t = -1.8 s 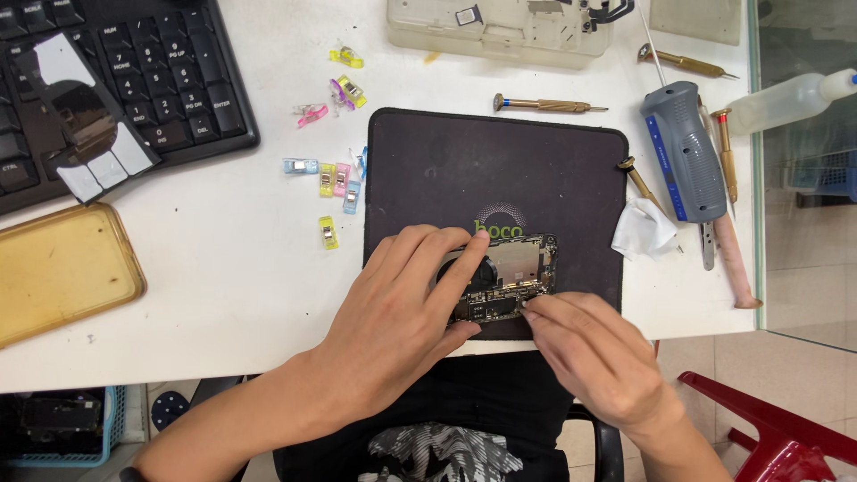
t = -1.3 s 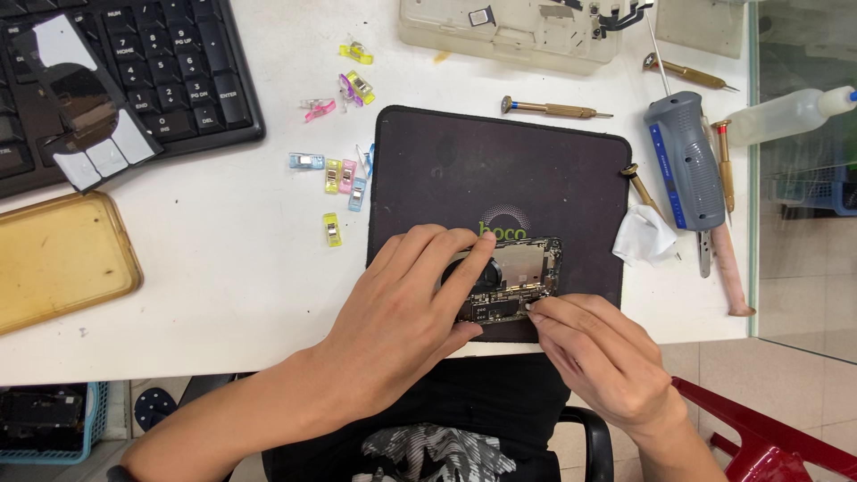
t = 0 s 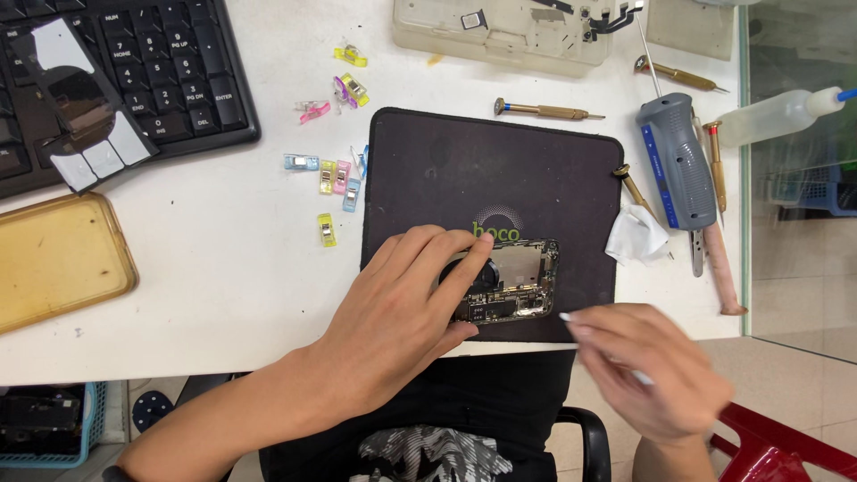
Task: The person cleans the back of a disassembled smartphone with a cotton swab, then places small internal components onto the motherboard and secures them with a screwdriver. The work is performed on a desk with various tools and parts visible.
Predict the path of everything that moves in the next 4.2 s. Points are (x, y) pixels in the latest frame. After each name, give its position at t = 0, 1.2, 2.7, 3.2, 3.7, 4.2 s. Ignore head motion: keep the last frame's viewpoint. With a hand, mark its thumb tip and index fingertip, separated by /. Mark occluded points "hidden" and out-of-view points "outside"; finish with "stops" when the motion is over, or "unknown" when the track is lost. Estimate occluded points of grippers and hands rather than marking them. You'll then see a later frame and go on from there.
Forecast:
disassembled smartphone: (478, 283) (487, 285) (501, 297) (503, 295) (512, 297) (513, 299)
white cotton swab: (605, 348) (650, 373) hidden hidden hidden hidden
left hand: (468, 339)/(484, 242) (469, 332)/(491, 234) (484, 330)/(501, 254) (485, 328)/(505, 254) (491, 332)/(512, 257) (487, 337)/(520, 261)
right hand: (570, 330)/(586, 325) (637, 371)/(646, 368) (621, 337)/(621, 333) (583, 317)/(584, 313) (580, 311)/(583, 306) (582, 308)/(587, 300)

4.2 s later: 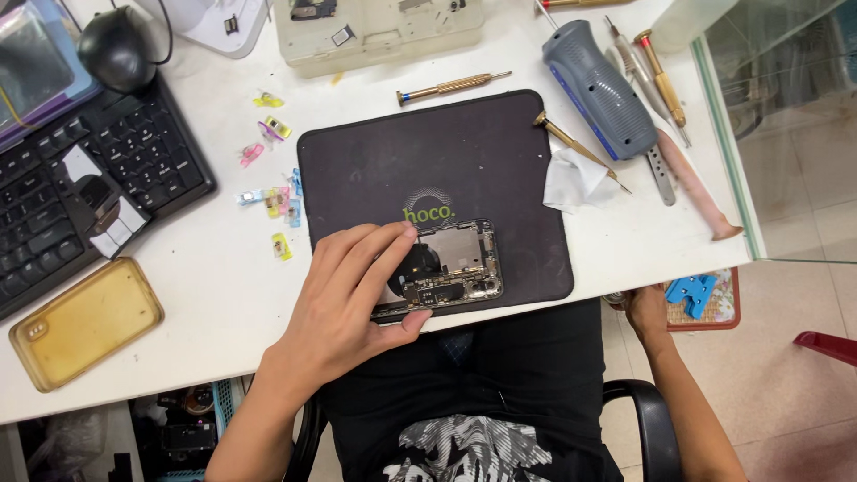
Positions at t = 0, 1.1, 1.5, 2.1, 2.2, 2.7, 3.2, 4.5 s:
disassembled smartphone: (426, 270) (414, 272) (412, 271) (409, 267) (409, 267) (407, 267) stops
white cotton swab: hidden (683, 321) (540, 311) (517, 298) (517, 297) (517, 298) (520, 296) (513, 294)
left hand: (423, 311)/(407, 234) (414, 315)/(398, 229) (415, 315)/(398, 232) (409, 312)/(397, 235) (408, 313)/(396, 234) (410, 314)/(394, 233) (410, 316)/(388, 233) (408, 318)/(385, 233)
right hand: (622, 279)/(625, 269) (667, 314)/(670, 306) (520, 303)/(520, 290) (489, 292)/(488, 285) stops

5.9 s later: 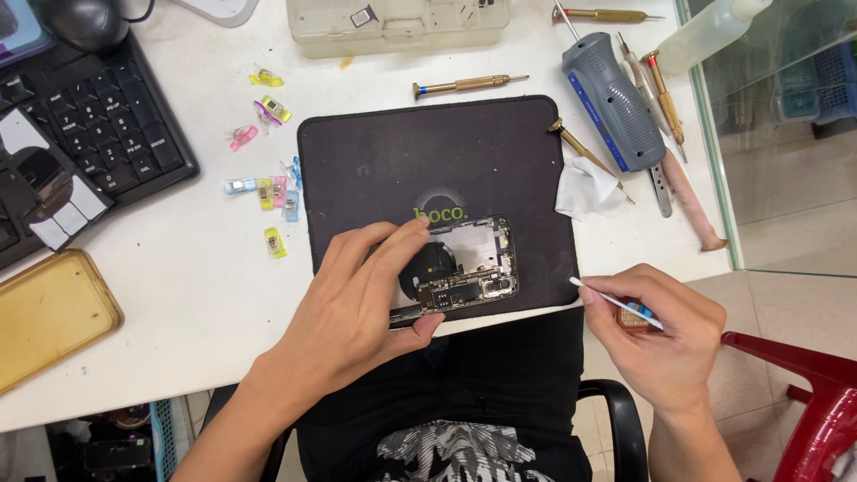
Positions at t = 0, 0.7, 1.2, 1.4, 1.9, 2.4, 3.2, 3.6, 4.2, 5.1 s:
disassembled smartphone: (437, 270) (447, 313) (468, 413) (466, 407) (456, 398) stops
white cotton swab: (617, 304) (620, 271) (587, 248) stops
white cleaning cloth: (588, 187) (588, 187) (588, 187) (588, 187) (598, 197) (588, 306) (507, 303) (482, 308) (483, 319) (519, 317)
left hand: (436, 324)/(416, 233) (431, 386)/(412, 255) (433, 374)/(508, 406) (429, 376)/(501, 406) (425, 365)/(488, 398) (423, 360)/(483, 392) (422, 357)/(479, 395) (422, 361)/(478, 391) (424, 363)/(479, 398) (422, 355)/(479, 373)
right hand: (587, 287)/(591, 273) (593, 257)/(598, 245) (599, 230)/(608, 213) (603, 204)/(609, 190) (619, 206)/(620, 193) (578, 299)/(597, 298) (509, 330)/(511, 308) (489, 340)/(486, 315) (499, 353)/(490, 326) (531, 340)/(530, 319)

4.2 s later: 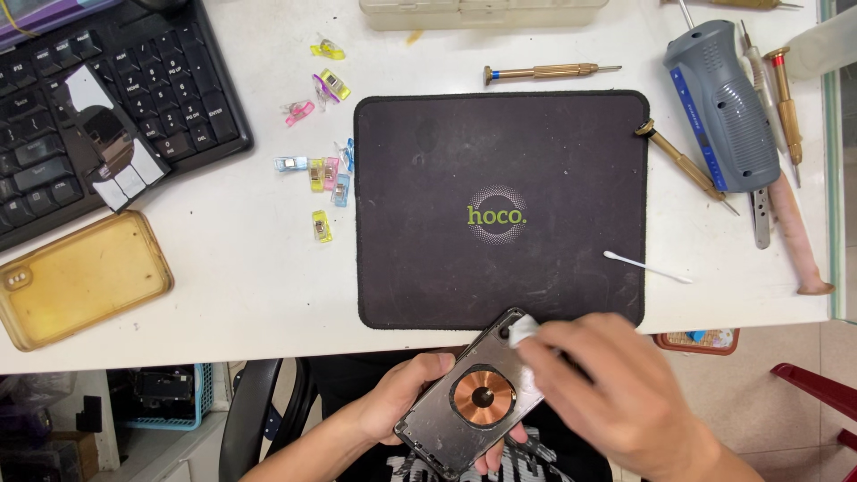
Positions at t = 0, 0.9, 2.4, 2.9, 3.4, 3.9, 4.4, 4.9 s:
disassembled smartphone: (483, 395) (484, 398) (474, 264) (480, 257) (501, 240) (491, 232) (502, 243) (509, 243)
white cleaning cloth: (524, 331) (565, 333) (710, 214) stops
left hand: (455, 358)/(509, 403) (453, 351)/(513, 378) (485, 306)/(435, 219) (495, 241)/(408, 185) (483, 229)/(444, 152) outside outside outside
right hand: (538, 365)/(531, 335) (575, 355)/(578, 334) (606, 284)/(610, 259) (536, 274)/(535, 239) (547, 221)/(534, 186) (545, 228)/(544, 174) (530, 296)/(515, 183) (532, 302)/(525, 170)

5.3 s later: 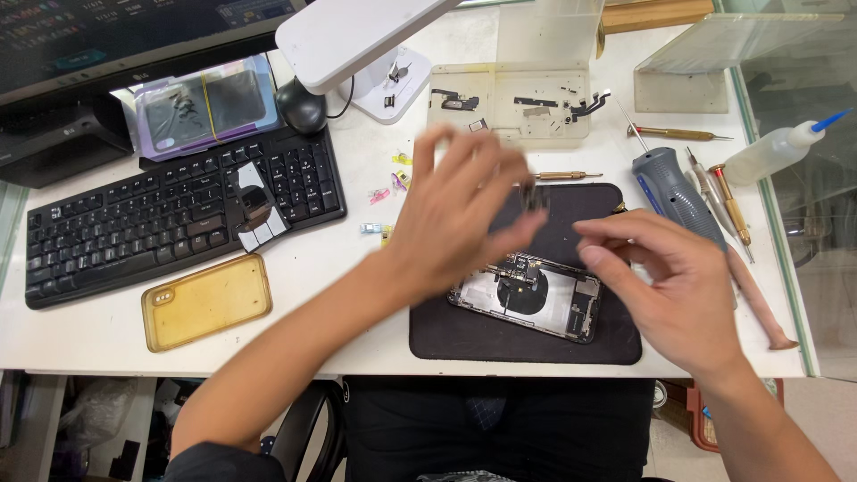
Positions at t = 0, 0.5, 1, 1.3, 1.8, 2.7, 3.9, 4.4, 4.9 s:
small rear camera module: (534, 197) (506, 277) (506, 256) (478, 262) (464, 266) (466, 271) (469, 270) stops
left hand: (532, 219)/(516, 182) (510, 290)/(493, 266) (468, 330)/(484, 228) (490, 345)/(474, 236) (478, 348)/(453, 267) (472, 335)/(457, 280) (455, 314)/(453, 271) (456, 314)/(455, 268) (469, 333)/(451, 260)
right hand: (590, 253)/(580, 225) (526, 290)/(517, 274) (529, 264)/(527, 250) (506, 292)/(500, 268) (499, 300)/(484, 273) (493, 306)/(480, 277) (474, 300)/(472, 278) (476, 299)/(469, 271) (496, 306)/(471, 270)

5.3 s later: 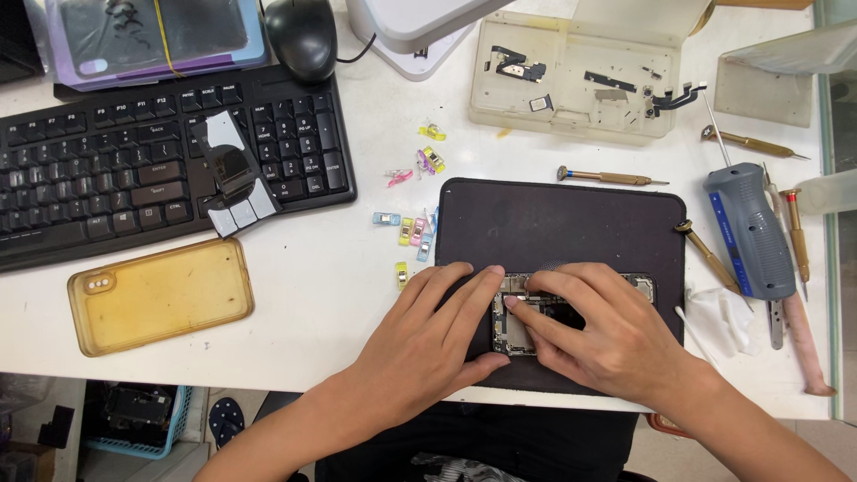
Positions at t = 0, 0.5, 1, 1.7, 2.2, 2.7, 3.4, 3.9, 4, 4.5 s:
disassembled smartphone: (573, 313) (574, 318) (572, 313) (570, 317) (573, 317) (571, 322) (574, 349) stops
left hand: (503, 368)/(493, 274) (502, 367)/(491, 272) (502, 365)/(495, 271) (501, 367)/(495, 269) (501, 365)/(498, 273) (504, 371)/(502, 269) (468, 184)/(476, 143) (616, 119)/(619, 103) (618, 105)/(629, 89) (616, 101)/(624, 94)
right hand: (536, 330)/(515, 300) (554, 330)/(531, 301) (535, 326)/(531, 295) (550, 321)/(528, 302) (549, 311)/(527, 289) (565, 364)/(547, 289) (635, 278)/(645, 241) (702, 266)/(712, 241) (707, 271)/(717, 246) (721, 274)/(732, 250)

